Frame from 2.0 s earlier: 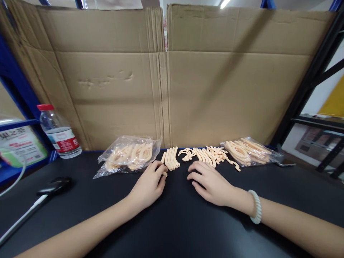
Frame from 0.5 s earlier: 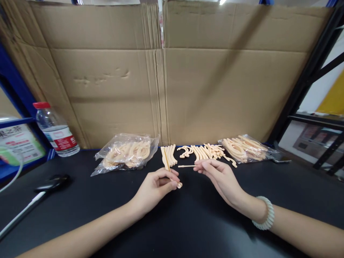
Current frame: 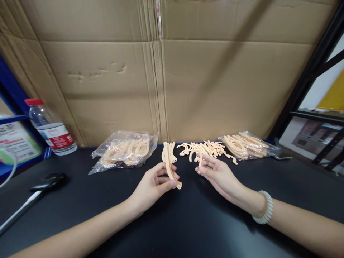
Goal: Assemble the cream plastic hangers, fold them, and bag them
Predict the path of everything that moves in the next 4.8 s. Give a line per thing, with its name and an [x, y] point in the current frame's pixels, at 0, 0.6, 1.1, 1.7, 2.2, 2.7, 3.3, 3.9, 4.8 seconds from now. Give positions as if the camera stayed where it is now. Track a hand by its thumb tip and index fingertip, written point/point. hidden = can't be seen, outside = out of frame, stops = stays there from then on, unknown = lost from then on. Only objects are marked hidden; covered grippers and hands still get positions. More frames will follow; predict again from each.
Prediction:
cream plastic hanger arm: [169, 169] [163, 178] [160, 202] [164, 189] [164, 174] [160, 173] [160, 173] [157, 173] [155, 172]
cream plastic hanger hook: [200, 160] [199, 173] [197, 173] [197, 170] [192, 166] [187, 163] [192, 164] [191, 162] [171, 161]
cream plastic hanger arm: [194, 153] [194, 153] [194, 153] [194, 153] [194, 153] [197, 155] [200, 156] [199, 155] [205, 158]
left hand: [180, 182]/[174, 168] [182, 188]/[176, 186] [181, 192]/[182, 195] [185, 190]/[180, 192] [185, 182]/[175, 179] [183, 180]/[172, 182] [183, 181]/[172, 181] [182, 180]/[169, 180] [181, 182]/[177, 172]
right hand: [198, 170]/[199, 162] [190, 185]/[194, 181] [187, 189]/[187, 185] [186, 186]/[191, 186] [185, 180]/[183, 183] [197, 162]/[191, 157] [203, 154]/[196, 157] [200, 155]/[195, 157] [201, 161]/[202, 145]

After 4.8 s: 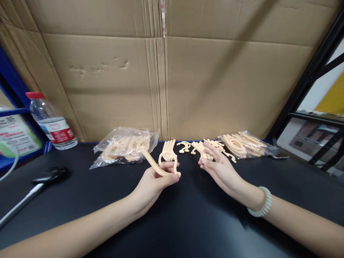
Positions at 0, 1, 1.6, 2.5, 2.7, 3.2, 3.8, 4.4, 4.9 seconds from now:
cream plastic hanger arm: [156, 167] [161, 172] [162, 172] [164, 173] [164, 171] [168, 169] [171, 180] [176, 171] [176, 170]
cream plastic hanger hook: [172, 157] [173, 170] [174, 170] [176, 170] [178, 164] [183, 154] [180, 168] [189, 157] [190, 157]
cream plastic hanger arm: [206, 154] [200, 160] [195, 162] [193, 167] [194, 164] [205, 164] [202, 174] [205, 170] [206, 170]
left hand: [182, 176]/[178, 168] [186, 183]/[184, 182] [187, 187]/[184, 184] [186, 187]/[180, 185] [187, 183]/[181, 182] [172, 165]/[164, 163] [166, 172]/[169, 165] [167, 180]/[176, 174] [168, 179]/[177, 172]
right hand: [201, 158]/[203, 142] [189, 175]/[189, 170] [187, 177]/[183, 170] [185, 186]/[185, 181] [185, 183]/[186, 180] [209, 155]/[212, 157] [206, 174]/[200, 169] [211, 171]/[212, 174] [211, 170]/[212, 173]

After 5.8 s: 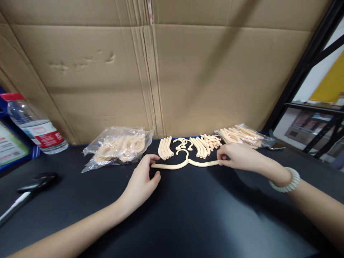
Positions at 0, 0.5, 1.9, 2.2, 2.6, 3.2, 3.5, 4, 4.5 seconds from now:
cream plastic hanger arm: [160, 149] [160, 149] [157, 149] [152, 144] [171, 164] [164, 166] [165, 173] [166, 177] [170, 179]
cream plastic hanger hook: [190, 144] [190, 144] [188, 138] [200, 131] [192, 161] [192, 156] [195, 166] [194, 158] [195, 161]
left hand: [158, 171]/[160, 160] [157, 170]/[159, 159] [156, 158]/[162, 163] [151, 153]/[158, 156] [171, 171]/[176, 173] [172, 170]/[169, 166] [173, 176]/[173, 175] [175, 178]/[175, 179] [178, 182]/[177, 183]
right hand: [223, 160]/[223, 164] [220, 157]/[221, 161] [190, 140]/[188, 142] [203, 130]/[202, 131] [194, 161]/[191, 156] [189, 173]/[194, 162] [190, 172]/[191, 171] [189, 170]/[190, 173] [186, 174]/[193, 176]

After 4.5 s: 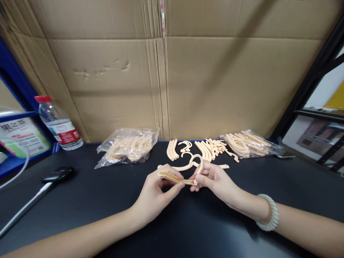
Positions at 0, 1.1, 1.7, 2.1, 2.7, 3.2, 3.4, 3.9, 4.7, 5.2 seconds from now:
cream plastic hanger arm: [176, 179] [172, 171] [171, 170] [173, 172] [162, 173] [158, 179] [160, 178] [163, 176] [166, 170] [173, 177]
cream plastic hanger hook: [200, 164] [193, 157] [192, 157] [196, 159] [190, 159] [175, 174] [176, 173] [185, 169] [191, 160] [194, 158]
cream plastic hanger arm: [202, 150] [202, 150] [203, 144] [199, 162] [196, 154] [205, 156] [201, 160] [198, 166] [208, 180] [209, 174]
left hand: [184, 182]/[182, 184] [181, 171]/[175, 169] [180, 170]/[174, 169] [182, 173]/[178, 171] [186, 180]/[185, 177] [188, 186]/[186, 180] [189, 187]/[186, 182] [189, 189]/[186, 186] [177, 169]/[174, 170] [163, 167]/[162, 168]
right hand: [191, 175]/[197, 178] [202, 158]/[198, 159] [211, 146]/[205, 146] [193, 172]/[193, 174] [202, 159]/[200, 157] [194, 173]/[194, 167] [192, 177]/[190, 170] [191, 183]/[190, 181] [221, 177]/[219, 173] [224, 169]/[221, 172]

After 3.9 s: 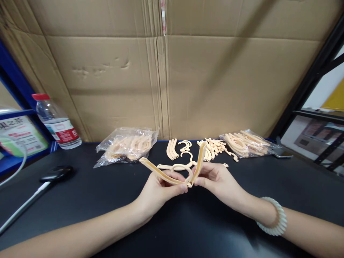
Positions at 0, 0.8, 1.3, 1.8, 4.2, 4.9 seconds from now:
cream plastic hanger arm: [163, 176] [166, 169] [173, 177] [178, 174] [177, 171] [177, 171]
cream plastic hanger hook: [185, 168] [191, 159] [194, 158] [193, 157] stops
cream plastic hanger arm: [199, 165] [208, 179] [209, 173] [210, 172] [212, 169] [212, 169]
left hand: [189, 188]/[186, 185] [177, 168]/[174, 169] [163, 166]/[162, 167] [172, 183]/[178, 182] [173, 180]/[179, 182] [168, 160]/[174, 159]
right hand: [191, 182]/[190, 180] [221, 176]/[219, 172] [223, 169]/[221, 171] [222, 168]/[222, 171] unknown

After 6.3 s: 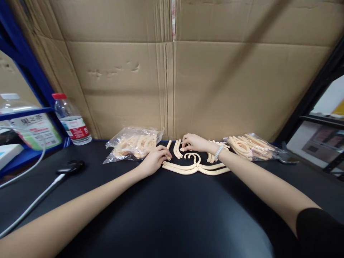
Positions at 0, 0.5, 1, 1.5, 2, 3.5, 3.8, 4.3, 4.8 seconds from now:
cream plastic hanger arm: [168, 148] [167, 142] [189, 164] [184, 159] [176, 165] [170, 176] [171, 179] [173, 181] [173, 181]
cream plastic hanger hook: [186, 145] [190, 133] [201, 164] [200, 152] [201, 156] [200, 166] [200, 166] [197, 162] [197, 163]
left hand: [167, 156]/[172, 160] [163, 150]/[169, 152] [190, 179]/[189, 177] [187, 174]/[182, 159] [187, 176]/[187, 175] [187, 181]/[185, 188] [188, 183]/[186, 190] [187, 184]/[190, 190] [188, 185]/[190, 192]
right hand: [183, 149]/[183, 150] [189, 131]/[190, 133] [204, 160]/[197, 160] [199, 166]/[202, 159] [196, 167]/[197, 164] [193, 176]/[196, 176] [192, 177]/[193, 177] stops

